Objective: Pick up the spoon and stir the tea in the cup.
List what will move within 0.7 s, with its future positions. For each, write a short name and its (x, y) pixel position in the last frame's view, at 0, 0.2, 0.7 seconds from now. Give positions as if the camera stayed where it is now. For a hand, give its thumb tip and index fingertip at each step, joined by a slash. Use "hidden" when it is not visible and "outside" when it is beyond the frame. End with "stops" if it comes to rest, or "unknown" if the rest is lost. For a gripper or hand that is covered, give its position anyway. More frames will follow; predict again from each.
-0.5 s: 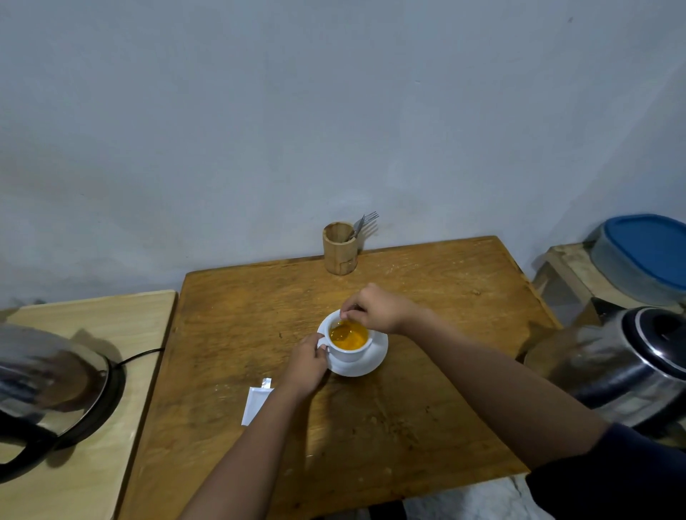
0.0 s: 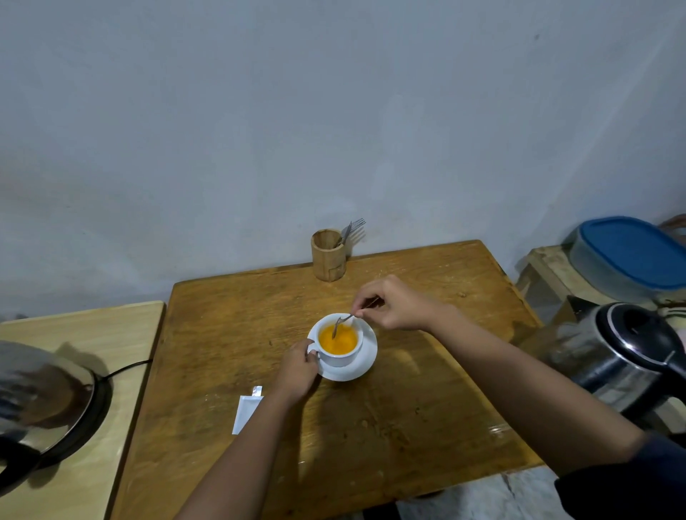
metal spoon: (350, 316) (352, 316) (406, 307)
right hand: (356, 311)/(352, 313) (361, 306)/(357, 307) (429, 317)/(423, 311)

